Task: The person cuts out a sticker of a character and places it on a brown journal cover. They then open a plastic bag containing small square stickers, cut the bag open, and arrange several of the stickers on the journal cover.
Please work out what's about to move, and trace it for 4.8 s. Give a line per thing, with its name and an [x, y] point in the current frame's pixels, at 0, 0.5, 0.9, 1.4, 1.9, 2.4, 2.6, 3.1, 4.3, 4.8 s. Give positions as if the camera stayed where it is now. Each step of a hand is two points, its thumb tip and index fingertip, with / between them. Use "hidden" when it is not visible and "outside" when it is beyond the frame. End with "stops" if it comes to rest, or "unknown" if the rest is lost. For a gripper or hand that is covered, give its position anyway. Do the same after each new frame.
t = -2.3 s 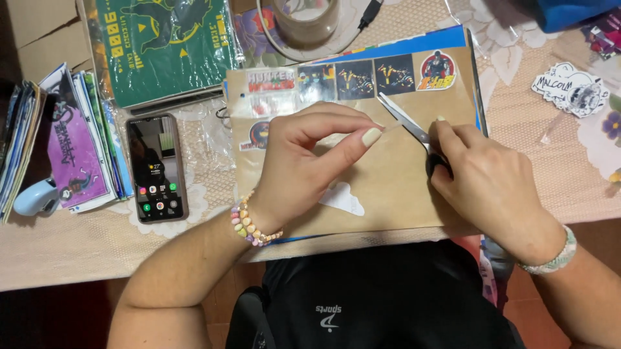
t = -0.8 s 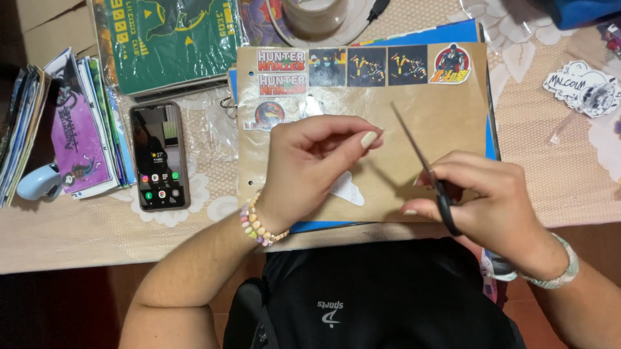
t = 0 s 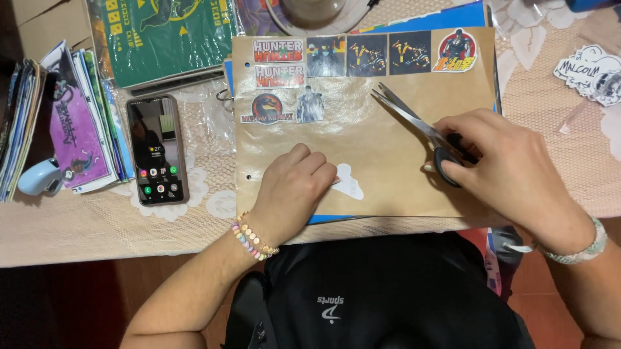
black-handled scissors: [434, 134] [424, 126] [412, 121] [412, 121] [412, 121] [412, 121] [412, 121] [412, 121] [412, 121] [444, 111]
die-cut yellow ninja character sticker: [347, 182] [347, 182] [347, 182] [337, 173] [332, 188] [336, 182] [333, 162] [347, 81] [355, 88] [358, 88]
left hand: [339, 173]/[319, 182] [354, 194]/[346, 192] [342, 209]/[337, 200] [328, 193]/[322, 189] [330, 232]/[340, 201] [324, 186]/[326, 186] [333, 165]/[320, 165] [332, 159]/[320, 122] [328, 166]/[330, 101] [329, 166]/[330, 102]
right hand: [440, 164]/[439, 133] [429, 155]/[426, 143] [378, 205]/[374, 202] [351, 201]/[347, 179] [363, 235]/[348, 194] [367, 175]/[358, 148] [352, 159]/[351, 155] [361, 67]/[372, 80] [372, 77]/[374, 76] [459, 128]/[467, 108]

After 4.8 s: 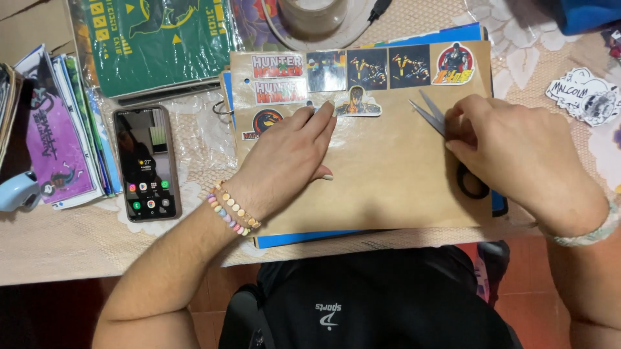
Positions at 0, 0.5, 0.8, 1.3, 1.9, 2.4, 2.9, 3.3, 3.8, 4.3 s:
black-handled scissors: [446, 131] [460, 145] [460, 145] [460, 145] [460, 145] [460, 145] [460, 145] [460, 145] [485, 155] [564, 143]
die-cut yellow ninja character sticker: [358, 103] [357, 102] [356, 101] hidden hidden hidden [340, 123] stops
brown journal cover sheet: [364, 140] [364, 140] [364, 140] [364, 140] [364, 140] [364, 140] [364, 140] [364, 140] [364, 140] [361, 156]
left hand: [327, 180]/[330, 116] [328, 180]/[330, 114] [328, 179]/[331, 115] [401, 128]/[395, 129] [401, 110]/[391, 112] [409, 178]/[410, 106] [329, 246]/[365, 198] [341, 245]/[363, 214] [351, 261]/[350, 196] [228, 172]/[203, 146]
right hand: [457, 145]/[465, 125] [353, 152]/[353, 120] [350, 149]/[355, 119] [444, 165]/[461, 138] [456, 174]/[466, 153] [534, 143]/[539, 113] [447, 169]/[453, 125] [459, 113]/[467, 92] [492, 172]/[491, 136] [476, 190]/[492, 130]

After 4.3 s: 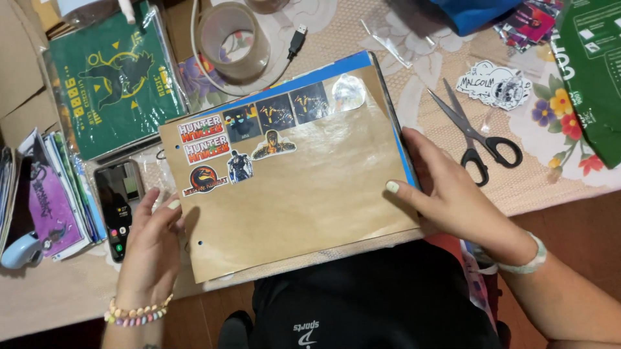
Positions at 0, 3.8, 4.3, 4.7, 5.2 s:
brown journal cover sheet: [293, 173] [280, 170] stops
stack of small square stickers: [527, 23] hidden [283, 174] [283, 162] [282, 172]
clear plastic bag: [524, 26] hidden [295, 178] [309, 166] [297, 168]
left hand: [177, 205]/[160, 186] [231, 179]/[115, 119] [283, 183]/[224, 112] [277, 174]/[228, 117] [266, 172]/[216, 133]

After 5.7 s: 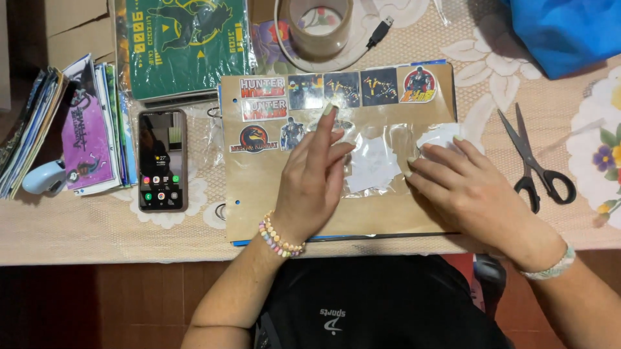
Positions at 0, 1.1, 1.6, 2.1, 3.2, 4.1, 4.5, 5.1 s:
black-handled scissors: [529, 158] [529, 158] [529, 158] [529, 158] [529, 158] [529, 158] [530, 149] [558, 160]
stack of small square stickers: [372, 165] [368, 159] [378, 155] [377, 151] [458, 114] [391, 150] stops
clear plastic bag: [378, 161] [380, 154] [387, 153] [389, 148] [470, 92] [408, 152] [408, 151] [414, 148]
left hand: [345, 157]/[331, 118] [360, 194]/[364, 158] [358, 193]/[375, 160] [375, 195]/[395, 168] [468, 125]/outside [396, 151]/[387, 48] stops
right hand: [424, 192]/[413, 177] [369, 181]/[368, 171] [366, 187]/[367, 179] [365, 188]/[371, 164] [545, 54]/[536, 41] [539, 168]/[539, 144] [545, 188]/[549, 137] [541, 201]/[545, 159]

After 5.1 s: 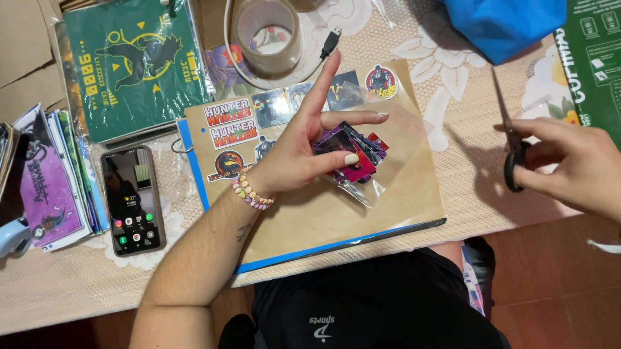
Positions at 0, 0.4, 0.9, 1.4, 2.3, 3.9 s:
black-handled scissors: [512, 139] [460, 183] [446, 177] [442, 176] [435, 178] [471, 97]
stack of small square stickers: [351, 154] [357, 158] [359, 165] [367, 165] [368, 174] [364, 198]
clear plastic bag: [374, 150] [381, 155] [378, 162] [384, 166] [383, 171] [369, 188]
left hand: [356, 156]/[333, 57] [360, 161]/[339, 60] [368, 168]/[341, 61] [370, 171]/[347, 67] [370, 183]/[354, 70] [365, 207]/[377, 90]
right hand: [506, 179]/[503, 139] [461, 236]/[461, 209] [442, 226]/[442, 201] [437, 223]/[435, 202] [429, 223]/[429, 203] [481, 127]/[482, 99]

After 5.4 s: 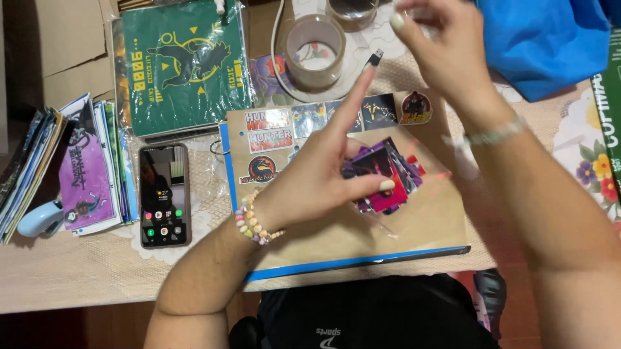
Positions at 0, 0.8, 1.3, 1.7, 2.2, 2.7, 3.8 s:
stack of small square stickers: [382, 176] [384, 166] [386, 168] [438, 196] [470, 197] [373, 170] [386, 180]
clear plastic bag: [393, 184] [352, 179] [336, 155] [485, 91] [547, 88] stops
black-and-white Malcolm stickers: hidden [344, 177] [326, 159] [480, 100] [549, 95] stops
square black-and-magenta sticker: hidden hidden hidden hidden hidden [371, 163] [426, 166]
left hand: [391, 186]/[372, 68] [354, 171]/[382, 67] [343, 161]/[412, 32] [481, 100]/[510, 8] [584, 60]/[549, 42] [373, 192]/[356, 124] [390, 182]/[374, 125]

